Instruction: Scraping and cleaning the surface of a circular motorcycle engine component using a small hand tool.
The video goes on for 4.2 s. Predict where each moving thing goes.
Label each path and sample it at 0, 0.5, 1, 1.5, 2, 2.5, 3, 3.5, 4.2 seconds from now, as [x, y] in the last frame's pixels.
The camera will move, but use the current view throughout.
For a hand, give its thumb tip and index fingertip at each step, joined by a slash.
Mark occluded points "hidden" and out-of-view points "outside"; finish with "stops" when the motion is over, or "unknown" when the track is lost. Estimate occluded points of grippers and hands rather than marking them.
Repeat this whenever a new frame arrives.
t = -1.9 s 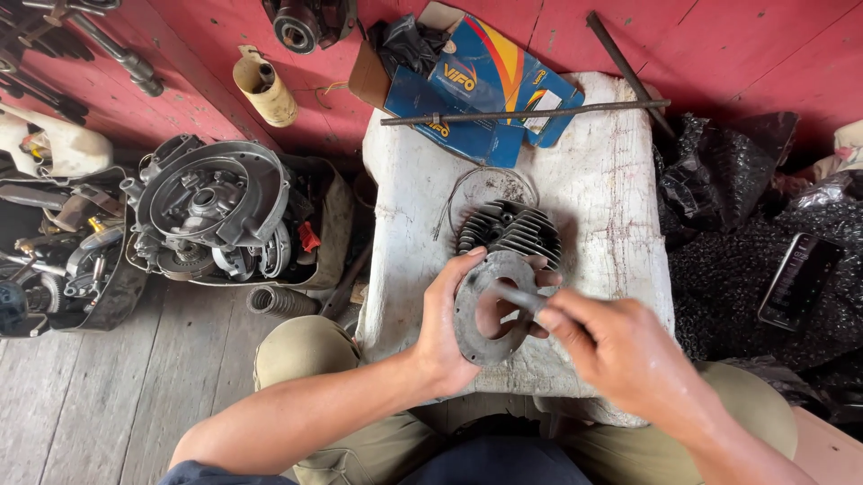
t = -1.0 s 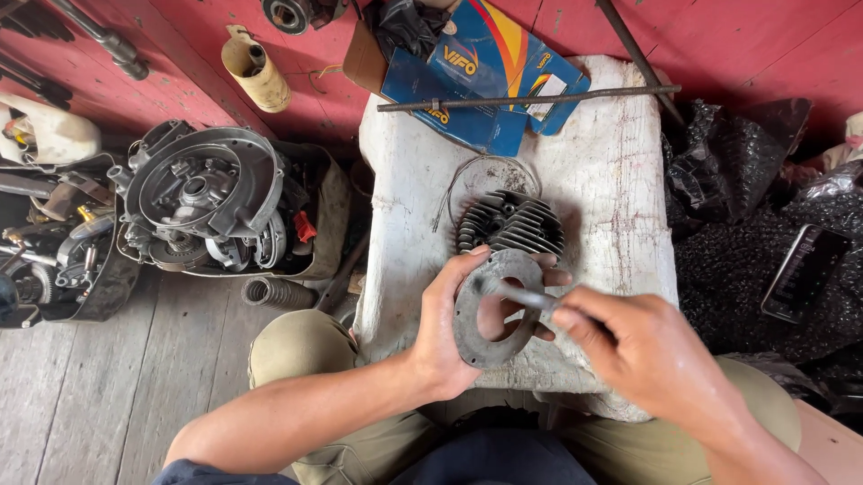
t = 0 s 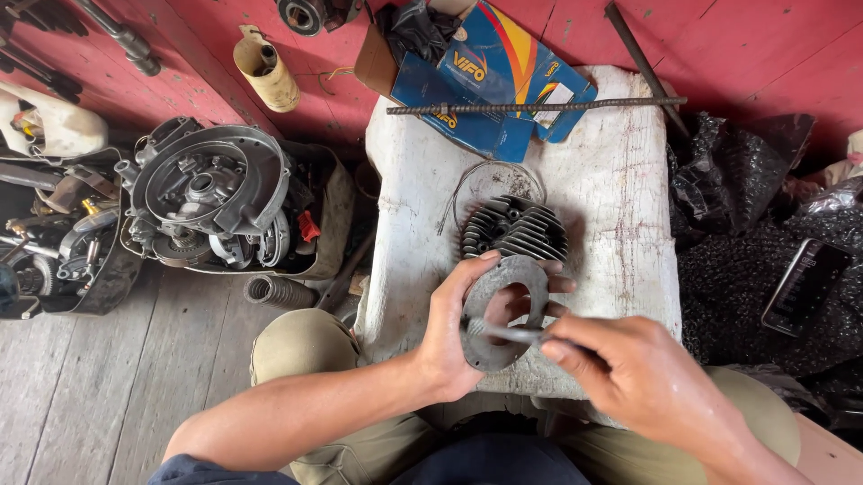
gray metal ring plate: [504, 314] [504, 314] [503, 313] [498, 307] [510, 305] [525, 320] [536, 334] [552, 348] [543, 325]
toothbrush with clear and blue handle: [546, 339] [576, 297] [546, 330] [556, 321] [571, 321] [570, 323] [557, 324] [622, 333] [653, 258]
left hand: [492, 254]/[559, 271] [495, 253]/[560, 272] [493, 256]/[558, 274] [490, 249]/[546, 260] [491, 244]/[510, 249] [532, 262]/[524, 268] [546, 280]/[539, 272] [492, 238]/[554, 268] [476, 244]/[601, 256]
right hand: [549, 353]/[553, 356] [579, 311]/[588, 311] [550, 346]/[555, 345] [556, 338]/[563, 338] [548, 364]/[574, 328] [540, 362]/[538, 325] [533, 373]/[521, 347] [613, 392]/[565, 376] [618, 296]/[643, 312]

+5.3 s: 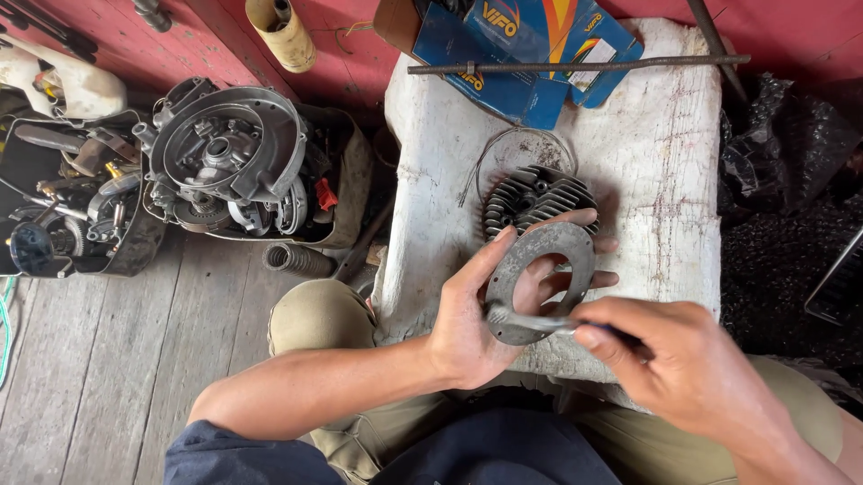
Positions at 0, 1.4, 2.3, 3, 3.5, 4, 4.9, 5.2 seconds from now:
toothbrush with clear and blue handle: [573, 325] [618, 274] [568, 325] [576, 312] [594, 277] [559, 317] [612, 262] [590, 278]
left hand: [512, 228]/[590, 217] [488, 187]/[600, 196] [526, 233]/[602, 255] [523, 226]/[599, 249] [518, 225]/[592, 242] [520, 225]/[593, 238] [517, 226]/[593, 247] [518, 223]/[587, 239]
right hand: [583, 339]/[577, 329] [631, 290]/[626, 284] [578, 336]/[570, 330] [584, 321]/[577, 319] [603, 298]/[596, 309] [565, 330]/[564, 339] [618, 276]/[611, 287] [596, 301]/[590, 312]

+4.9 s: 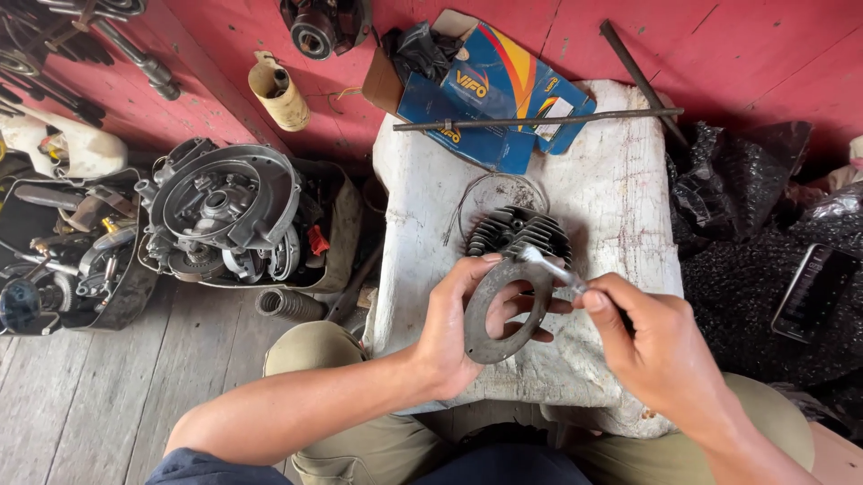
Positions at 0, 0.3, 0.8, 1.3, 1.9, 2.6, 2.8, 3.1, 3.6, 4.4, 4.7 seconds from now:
toothbrush with clear and blue handle: [583, 288] [565, 304] [577, 292] [538, 337] [569, 296] [572, 294] [550, 319] [543, 330] [551, 320] [539, 329] [534, 336]
left hand: [494, 258]/[563, 274] [494, 256]/[556, 267] [492, 257]/[558, 262] [490, 255]/[555, 263] [489, 257]/[553, 269] [492, 256]/[558, 266] [490, 255]/[550, 261] [492, 256]/[553, 265] stops
right hand: [589, 300]/[585, 312] [572, 324]/[568, 336] [582, 306]/[570, 319] [542, 349]/[557, 364] [575, 314]/[569, 326] [577, 310]/[580, 326] [554, 335]/[563, 349] [548, 344]/[553, 356] [556, 335]/[557, 352] [544, 341]/[553, 349] [539, 350]/[553, 361]

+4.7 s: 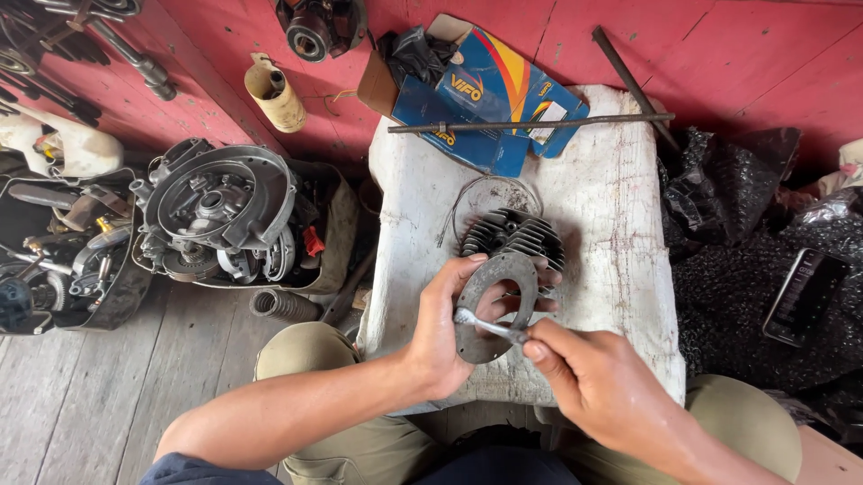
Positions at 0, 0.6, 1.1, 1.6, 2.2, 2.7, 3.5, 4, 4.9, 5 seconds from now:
toothbrush with clear and blue handle: [526, 338] [539, 312] [538, 320] [538, 315] [562, 295] [526, 336] [538, 340] [546, 338] [572, 308] [574, 306]
left hand: [482, 259]/[546, 269] [480, 259]/[540, 271] [480, 259]/[538, 270] [481, 261]/[542, 269] [483, 259]/[546, 269] [473, 261]/[539, 269] [483, 263]/[545, 272] [485, 260]/[547, 273] [471, 250]/[540, 258] [467, 245]/[536, 251]
right hand: [531, 352]/[544, 362] [545, 329]/[548, 335] [542, 333]/[548, 345] [544, 334]/[549, 344] [572, 308]/[576, 321] [531, 348]/[535, 359] [546, 352]/[559, 364] [552, 349]/[553, 356] [580, 319]/[589, 324] [584, 319]/[592, 321]

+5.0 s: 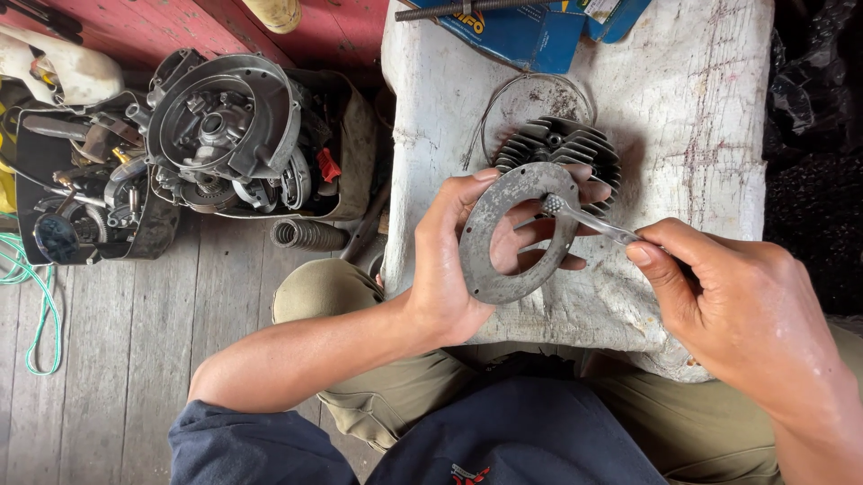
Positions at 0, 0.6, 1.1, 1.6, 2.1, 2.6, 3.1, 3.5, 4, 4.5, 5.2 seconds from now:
gray metal ring plate: [519, 233] [537, 251] [535, 251] [529, 250] [528, 248] [519, 239] [515, 235] [524, 242] [510, 234] [512, 240] [520, 244]
toothbrush with clear and blue handle: [630, 240] [618, 254] [617, 259] [634, 250] [627, 245] [627, 239] [621, 236] [605, 247] [623, 241] stops
left hand: [495, 172]/[589, 175] [520, 191]/[603, 203] [521, 196]/[605, 201] [511, 192]/[605, 201] [511, 193]/[597, 189] [501, 193]/[585, 176] [494, 180]/[581, 175] [504, 181]/[590, 188] [482, 184]/[579, 169] [484, 191]/[586, 172] [495, 184]/[592, 193]
right hand: [641, 256]/[650, 257] [633, 267]/[635, 263] [631, 271]/[632, 269] [647, 264]/[650, 260] [642, 258]/[646, 265] [640, 255]/[646, 260] [637, 248]/[639, 247] [614, 260]/[619, 249] [636, 257]/[640, 254] [634, 258]/[638, 261] [631, 257]/[636, 260]

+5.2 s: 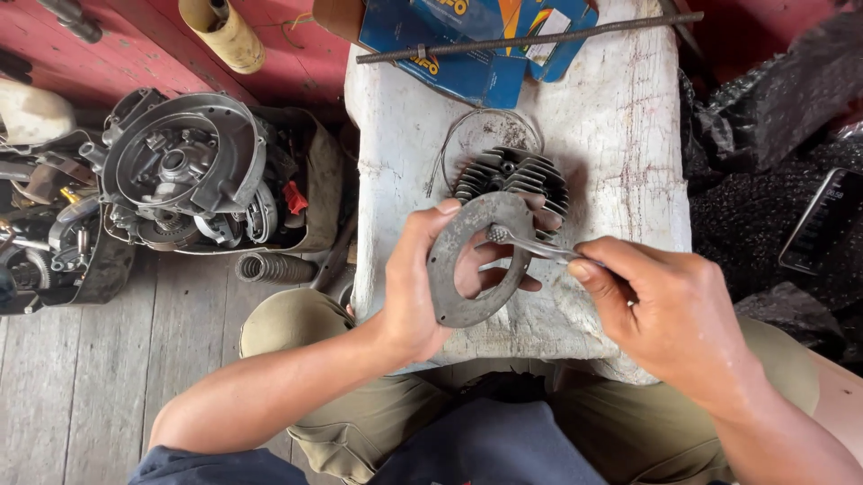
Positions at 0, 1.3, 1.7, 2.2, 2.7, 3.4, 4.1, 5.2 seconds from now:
gray metal ring plate: [480, 259] [498, 269] stops
toothbrush with clear and blue handle: [570, 256] [584, 240] [566, 264] [538, 295] [541, 281] [537, 295] [539, 293] [576, 248]
left hand: [453, 204]/[540, 210] [479, 213]/[561, 228] [478, 210]/[527, 251] [478, 211]/[557, 221] [472, 213]/[556, 218] [473, 214]/[559, 220] [472, 216]/[561, 221] [475, 209]/[562, 217]
right hand: [581, 267]/[586, 270] [593, 254]/[590, 264] [576, 278]/[575, 290] [544, 311]/[550, 323] [545, 294]/[553, 302] [546, 307]/[554, 316] [547, 303]/[560, 310] [584, 266]/[577, 271]

